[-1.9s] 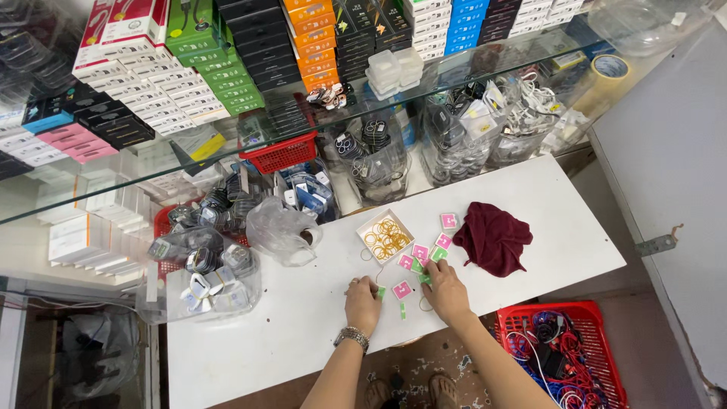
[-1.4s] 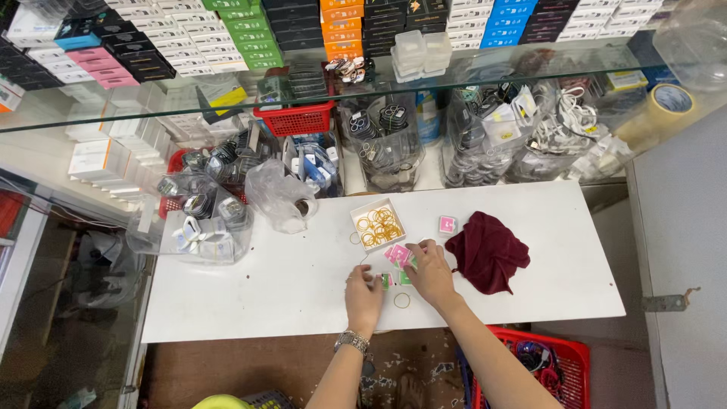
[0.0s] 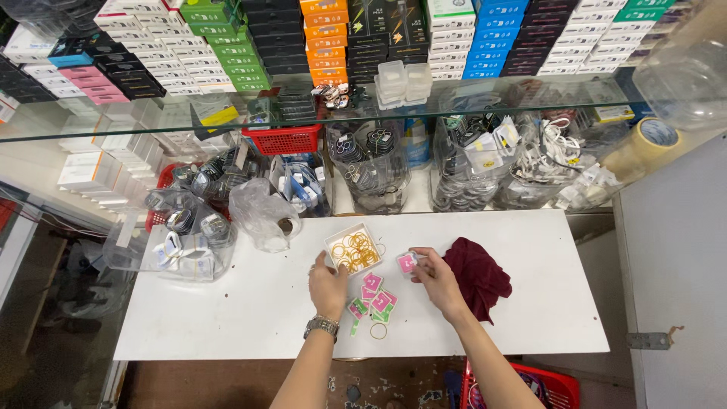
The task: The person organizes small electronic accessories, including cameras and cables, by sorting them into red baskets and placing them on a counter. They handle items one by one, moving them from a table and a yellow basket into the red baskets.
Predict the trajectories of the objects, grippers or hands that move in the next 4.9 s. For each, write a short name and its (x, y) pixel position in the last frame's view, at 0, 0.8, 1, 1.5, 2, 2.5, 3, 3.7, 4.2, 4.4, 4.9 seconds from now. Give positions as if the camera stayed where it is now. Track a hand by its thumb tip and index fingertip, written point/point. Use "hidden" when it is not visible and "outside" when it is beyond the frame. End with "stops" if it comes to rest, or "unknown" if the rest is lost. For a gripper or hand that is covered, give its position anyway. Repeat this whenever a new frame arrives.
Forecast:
small clear hinged plastic case: (407, 262) (361, 259) (362, 254) (351, 248) (338, 251) (335, 226) (310, 180) (353, 133) (357, 125) (377, 110) (394, 74)
small black lens protector: hidden hidden hidden hidden (340, 254) (373, 191) (359, 103) hidden hidden hidden hidden
single pink wipe packet: (407, 262) (361, 259) (361, 255) (348, 258) (335, 261) (326, 240) (307, 193) (357, 133) (385, 126) (410, 107) (416, 75)
left hand: (342, 265)/(321, 250) (357, 261)/(361, 253) (360, 258)/(360, 252) (350, 229)/(364, 229) (332, 246)/(357, 230) (323, 233)/(335, 223) (301, 192)/(308, 181) (336, 151)/(349, 144) (356, 124)/(364, 114) (377, 114)/(376, 106) (392, 83)/(382, 82)
right hand: (411, 270)/(410, 254) (377, 265)/(378, 250) (384, 254)/(380, 246) (356, 254)/(356, 248) (347, 244)/(345, 233) (368, 197)/(372, 185) (352, 109)/(358, 95) (369, 138)/(370, 136) (397, 118)/(384, 128) (421, 109)/(402, 106) (427, 74)/(415, 80)

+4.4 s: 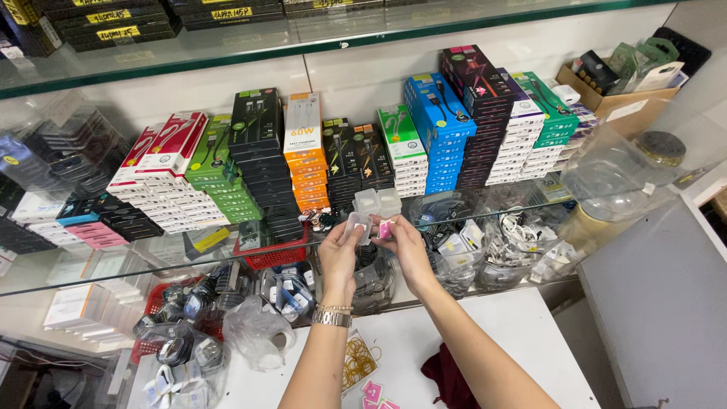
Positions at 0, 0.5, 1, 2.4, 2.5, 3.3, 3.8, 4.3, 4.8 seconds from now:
bunch of pink and green packets: (377, 396) (377, 396) (377, 396) (369, 402) (371, 401) (348, 406) outside (324, 396) (324, 398)
small clear hinged plastic case: (358, 228) (368, 197) stops
single pink wipe packet: (385, 229) (388, 195) (386, 258) (358, 397) (358, 396) (358, 393) (358, 393) (358, 393) (363, 383)
white box of rubber bands: (358, 360) (358, 360) (358, 360) (358, 360) (358, 360) (358, 360) (352, 346) (407, 332) (407, 332)
left hand: (357, 228)/(356, 220) (367, 200)/(359, 199) (352, 240)/(354, 241) outside/(354, 389) outside/(357, 386) (346, 392)/(352, 389) (328, 404)/(327, 394) (325, 391)/(318, 382) (326, 396)/(320, 385)
right hand: (395, 225)/(379, 224) (395, 190)/(386, 195) (394, 254)/(387, 250) outside/(368, 377) outside/(367, 382) outside/(345, 395) (379, 342)/(376, 332) (377, 353)/(374, 346) (370, 378)/(372, 360)

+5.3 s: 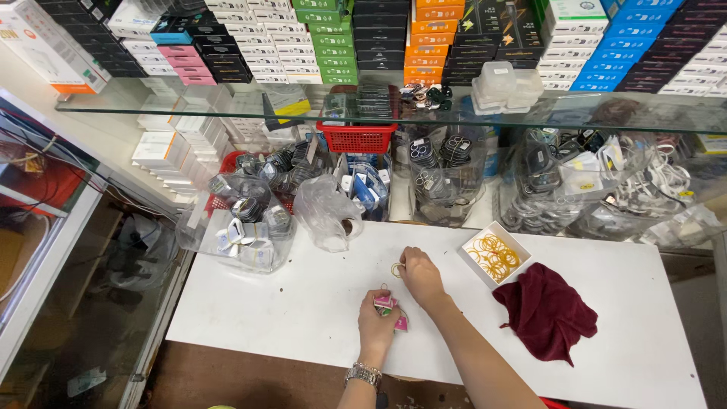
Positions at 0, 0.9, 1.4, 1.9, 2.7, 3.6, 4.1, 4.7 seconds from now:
bunch of pink and green packets: (386, 307) (412, 302) (398, 303) (302, 353) outside outside stops
single pink wipe packet: (401, 324) (423, 301) (413, 297) hidden hidden hidden hidden hidden
left hand: (398, 308)/(389, 293) (416, 300)/(409, 291) (400, 301)/(404, 294) (301, 349)/(307, 338) outside outside outside (383, 408)/(384, 400)
right hand: (401, 266)/(406, 264) (423, 304)/(430, 285) (409, 305)/(413, 295) (316, 343)/(321, 337) outside outside outside (413, 397)/(410, 395)

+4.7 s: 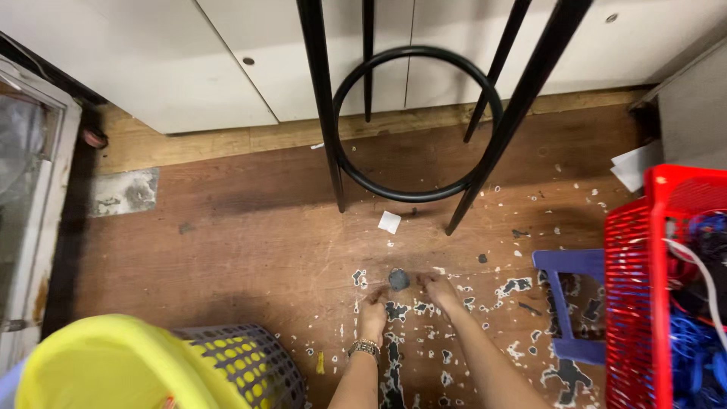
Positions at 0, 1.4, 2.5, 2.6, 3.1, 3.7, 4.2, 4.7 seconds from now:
camera lens protector case with white rings: (399, 279) (394, 217) hidden hidden hidden outside outside outside
left hand: (384, 297)/(383, 288) (379, 226)/(398, 189) unknown
right hand: (422, 275)/(418, 276) (446, 183)/(409, 174) unknown

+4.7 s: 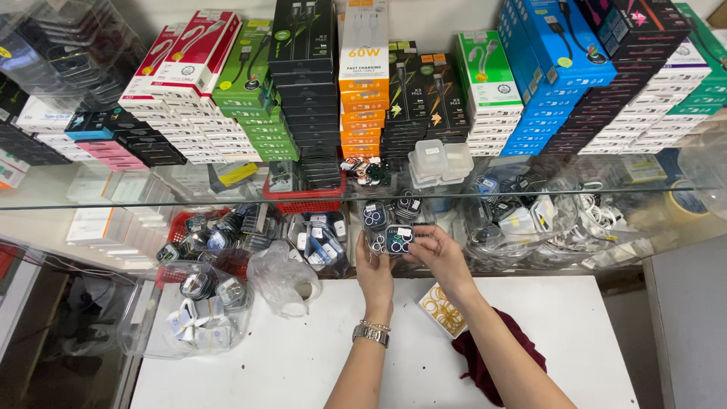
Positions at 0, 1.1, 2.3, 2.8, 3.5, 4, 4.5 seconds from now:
camera lens protector case with white rings: (399, 240) (403, 214) hidden hidden hidden hidden hidden
left hand: (386, 251)/(362, 231) (375, 249)/(355, 233) outside outside outside outside outside
right hand: (414, 247)/(413, 233) (412, 224)/(408, 214) outside outside outside outside outside

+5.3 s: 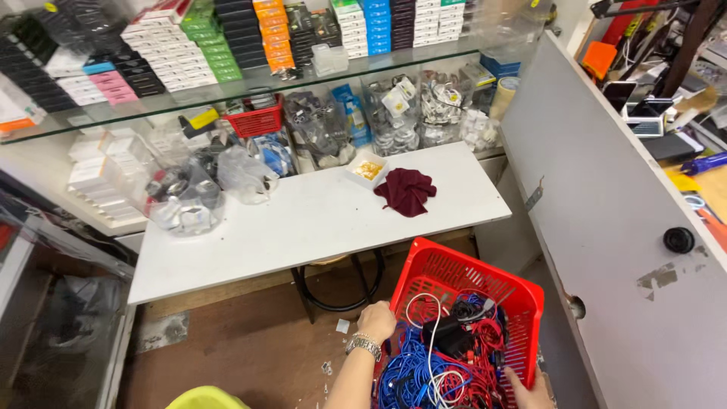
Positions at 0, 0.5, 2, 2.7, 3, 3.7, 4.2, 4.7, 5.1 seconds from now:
large red basket of cables: (457, 341) (359, 307) (288, 216) stops
small clear case with dark insert: hidden hidden hidden (297, 166) (285, 152) (270, 142) (271, 170) (258, 184) (274, 197)
left hand: (393, 309)/(393, 308) (281, 265)/(283, 267) (312, 220)/(312, 215) (285, 169)/(293, 164) (271, 152)/(283, 149) (266, 136)/(272, 130) (267, 158)/(277, 155) (259, 170)/(265, 170) (277, 174)/(290, 181)
right hand: (503, 359)/(529, 354) (418, 274)/(444, 256) (343, 212)/(347, 213) (304, 163)/(305, 165) (295, 151)/(295, 153) (283, 145)/(280, 146) (334, 202)/(329, 194) (336, 206)/(325, 195) (312, 179)/(297, 163)

